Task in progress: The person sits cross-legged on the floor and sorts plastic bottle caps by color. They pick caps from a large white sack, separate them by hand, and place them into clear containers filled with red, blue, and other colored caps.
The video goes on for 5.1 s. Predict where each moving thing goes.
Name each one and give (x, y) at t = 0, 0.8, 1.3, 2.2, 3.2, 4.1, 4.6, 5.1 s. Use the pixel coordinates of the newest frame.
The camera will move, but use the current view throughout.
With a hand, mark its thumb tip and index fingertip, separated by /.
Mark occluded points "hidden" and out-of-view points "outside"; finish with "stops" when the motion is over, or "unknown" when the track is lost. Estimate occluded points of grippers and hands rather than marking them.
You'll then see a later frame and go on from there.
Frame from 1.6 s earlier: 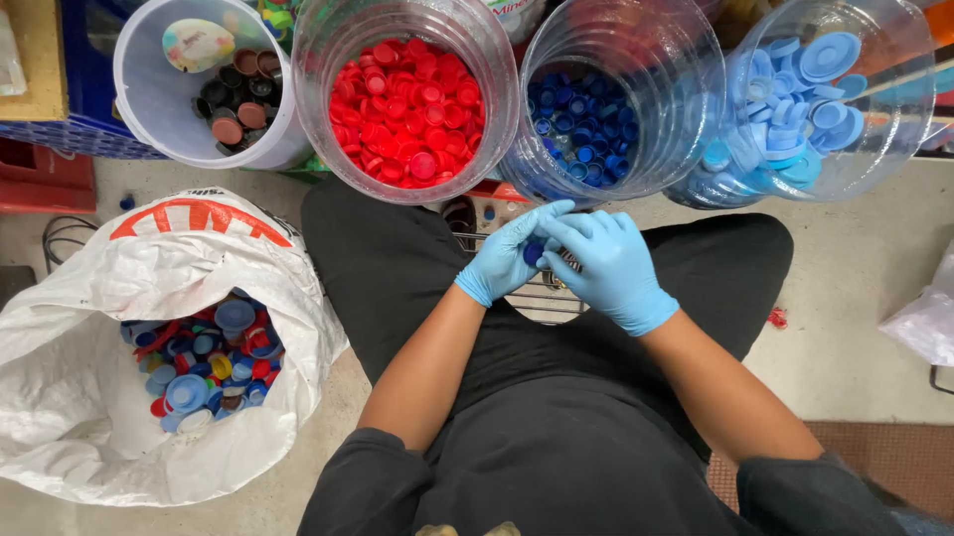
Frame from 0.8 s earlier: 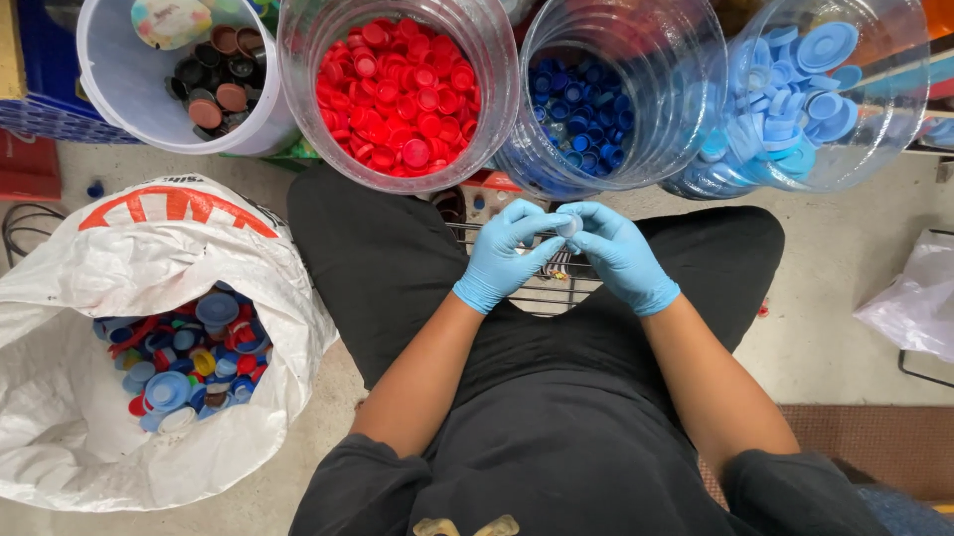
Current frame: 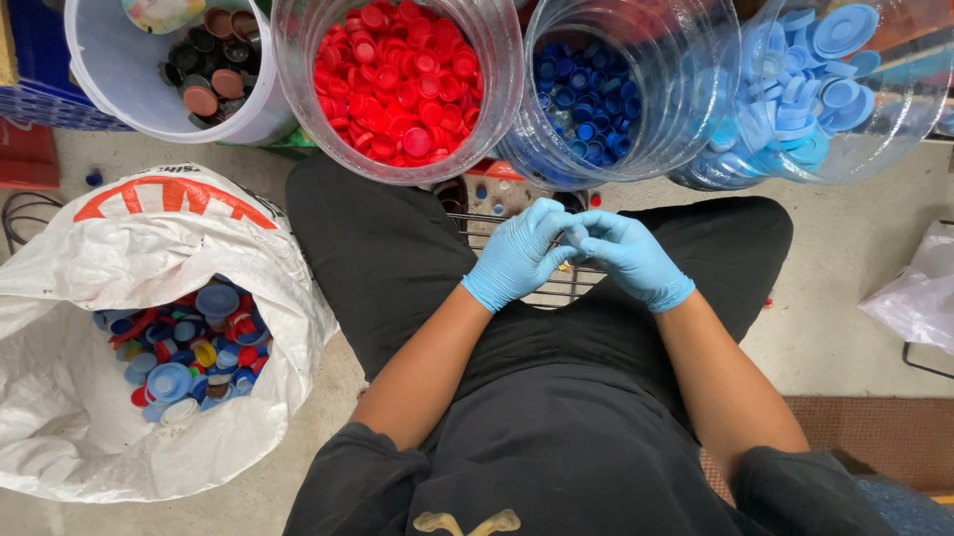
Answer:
left hand: (572, 250)/(575, 229) (577, 244)/(582, 221) (580, 253)/(577, 238) (583, 254)/(570, 245) (576, 238)/(560, 234) (581, 239)/(573, 226) (586, 239)/(584, 221) (595, 264)/(587, 256)
right hand: (573, 245)/(566, 223) (577, 235)/(568, 215) (567, 241)/(556, 219) (572, 253)/(564, 230) (574, 229)/(563, 219) (580, 225)/(569, 217) (590, 228)/(581, 214) (575, 266)/(566, 249)

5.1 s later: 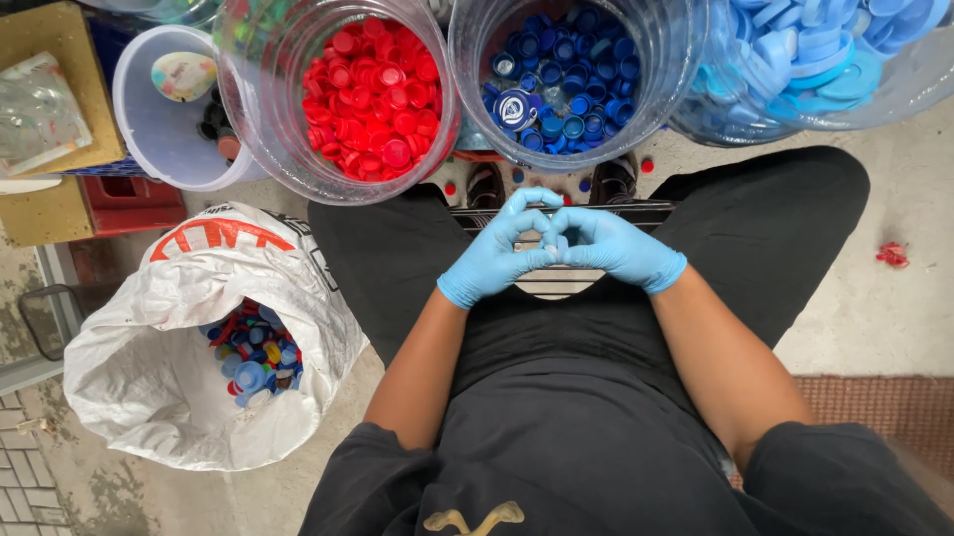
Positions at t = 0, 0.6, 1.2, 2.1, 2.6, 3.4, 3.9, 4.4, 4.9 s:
small light blue cap: (555, 243) hidden hidden (585, 214) hidden hidden hidden hidden hidden
small white cap insert: hidden hidden hidden (540, 209) (543, 209) outside hidden hidden hidden
left hand: (565, 256)/(556, 249) (556, 218)/(557, 226) (553, 201)/(557, 213) (549, 218)/(544, 204) (544, 210)/(532, 213) outside (168, 171)/(165, 163) (313, 312)/(298, 296) (317, 310)/(305, 294)
right hand: (552, 258)/(544, 241) (565, 211)/(566, 221) (555, 193)/(569, 205) (601, 219)/(588, 211) (863, 152)/(818, 71) (568, 247)/(550, 259) (567, 229)/(545, 232) (522, 281)/(519, 257) (532, 252)/(531, 242)

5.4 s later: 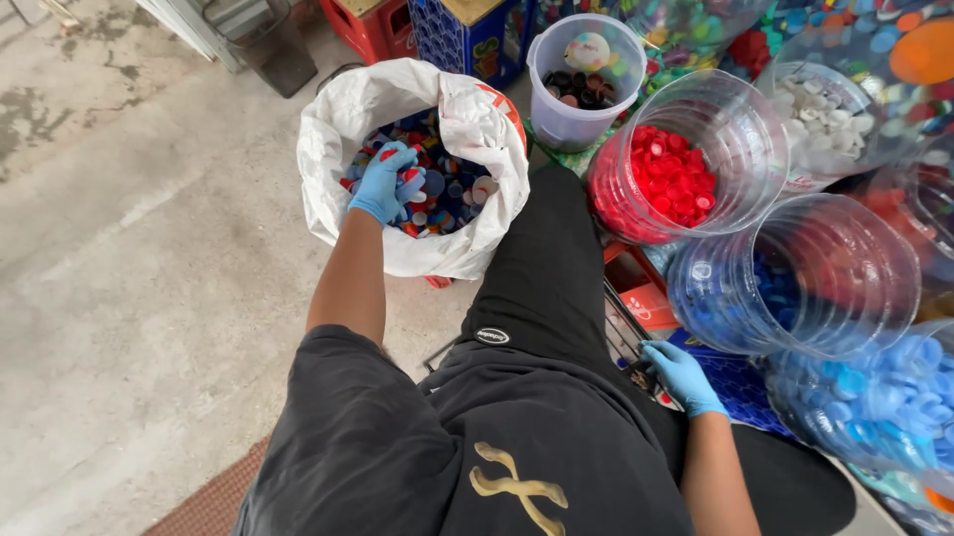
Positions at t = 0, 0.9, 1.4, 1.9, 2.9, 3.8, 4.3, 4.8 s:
handful of red, blue and white caps: (405, 176) (633, 164) (681, 156) (647, 252) (636, 322) (637, 312) (636, 323) (640, 333)
red cap with white liner: hidden hidden hidden hidden (626, 190) (638, 207) stops
left hand: (416, 150)/(409, 153) (659, 133)/(657, 127) (705, 114)/(707, 112) (670, 232)/(659, 226) (660, 310)/(663, 310) (658, 274)/(655, 301) (663, 286)/(654, 310) (678, 300)/(678, 316)
right hand: (640, 348)/(638, 345) (640, 357)/(637, 350) (647, 326)/(645, 308) (727, 266)/(726, 246) (647, 180)/(648, 169) (693, 290)/(695, 283) (668, 310)/(676, 299) (673, 310)/(688, 305)

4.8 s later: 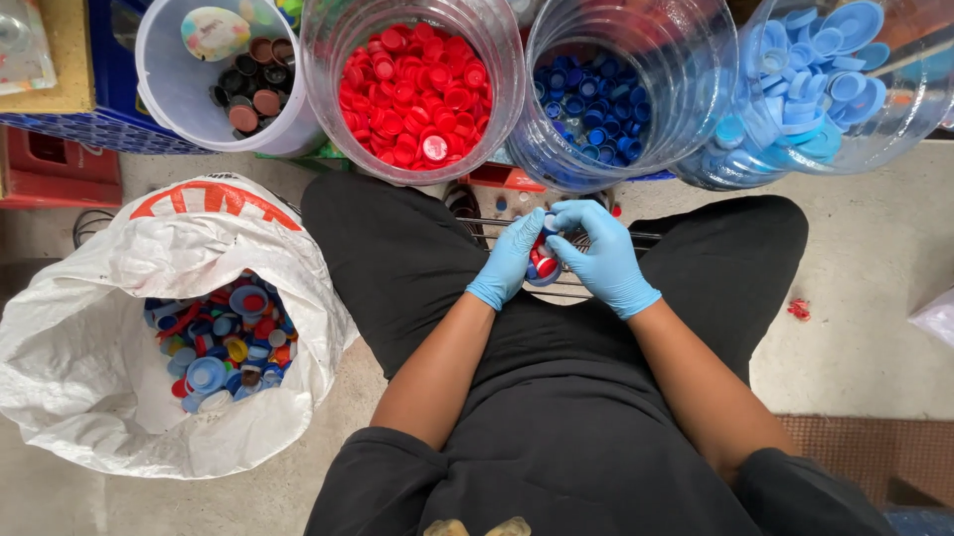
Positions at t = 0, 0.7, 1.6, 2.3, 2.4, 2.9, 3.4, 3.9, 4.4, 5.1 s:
handful of red, blue and white caps: (543, 265) (541, 270) (539, 266) (548, 268) (547, 270) (546, 269) (531, 245) (256, 294) hidden hidden
small dark blue cap: (552, 223) hidden hidden (553, 217) (555, 217) (564, 220) (574, 246) (568, 236) (563, 231) (557, 223)
left hand: (545, 207)/(558, 216) (540, 217)/(559, 238) (530, 209)/(543, 220) (550, 215)/(563, 201) (554, 218)/(562, 196) (543, 213)/(560, 211) (522, 200)/(546, 195) (198, 255)/(208, 256) (254, 275)/(168, 270) (572, 227)/(571, 199)
right hand: (546, 236)/(553, 222) (545, 242)/(544, 224) (533, 235)/(532, 215) (558, 226)/(561, 200) (554, 228)/(560, 200) (557, 230)/(565, 200) (581, 237)/(573, 238) (565, 249)/(547, 214) (558, 238)/(540, 225) (566, 216)/(563, 193)

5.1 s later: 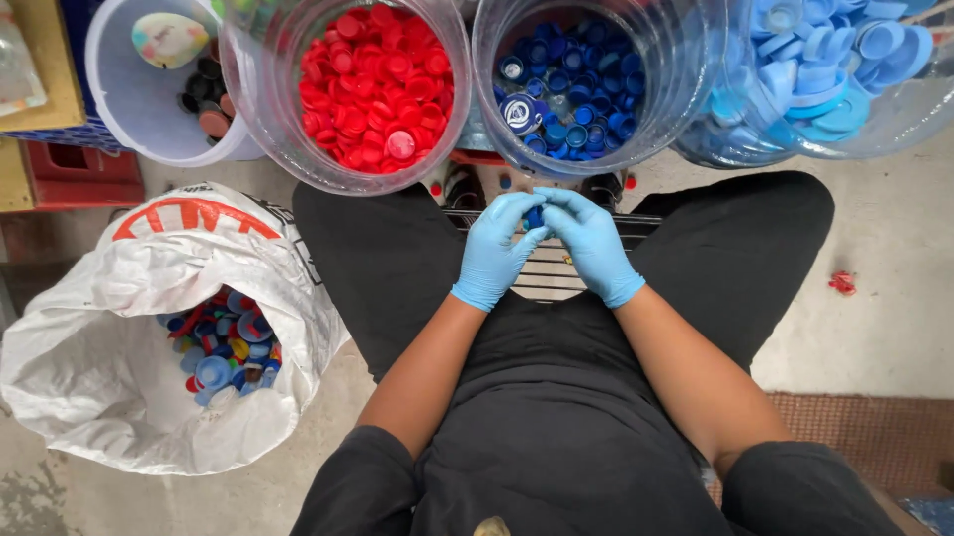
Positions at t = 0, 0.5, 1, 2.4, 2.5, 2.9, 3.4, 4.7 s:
small dark blue cap: (534, 219) (515, 207) (528, 230) hidden hidden hidden hidden hidden
large light blue cap: (240, 303) (240, 303) (240, 303) hidden hidden (228, 304) (202, 334) (220, 319)
left hand: (550, 223)/(546, 195) (531, 212)/(531, 197) (545, 237)/(545, 209) (300, 319)/(265, 297) (293, 312)/(266, 292) (250, 316)/(250, 301) (227, 348)/(224, 340) (220, 341)/(206, 329)
right hand: (544, 211)/(542, 184) (632, 246)/(621, 198) unknown

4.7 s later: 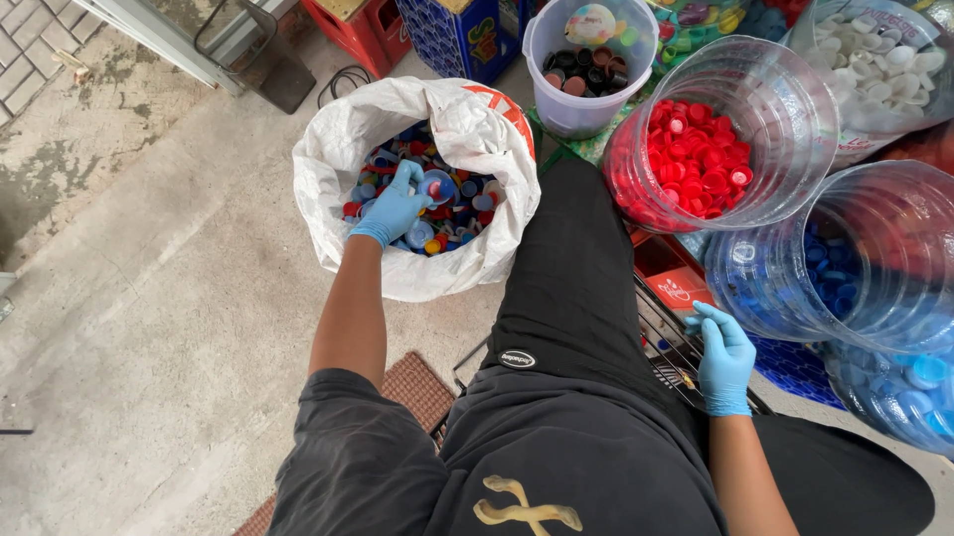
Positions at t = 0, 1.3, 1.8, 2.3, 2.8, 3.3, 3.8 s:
large light blue cap: (435, 188) (489, 135) outside stops
handful of yellow, orange and blue caps: hidden hidden hidden (939, 240) outside outside outside
left hand: (428, 200)/(427, 185) (501, 164)/(482, 109) outside outside outside outside outside
right hand: (707, 319)/(698, 303) (694, 317)/(688, 300) (724, 322)/(714, 307) (718, 312)/(716, 294) (726, 315)/(724, 296) (736, 315)/(728, 298) (716, 311)/(704, 294)

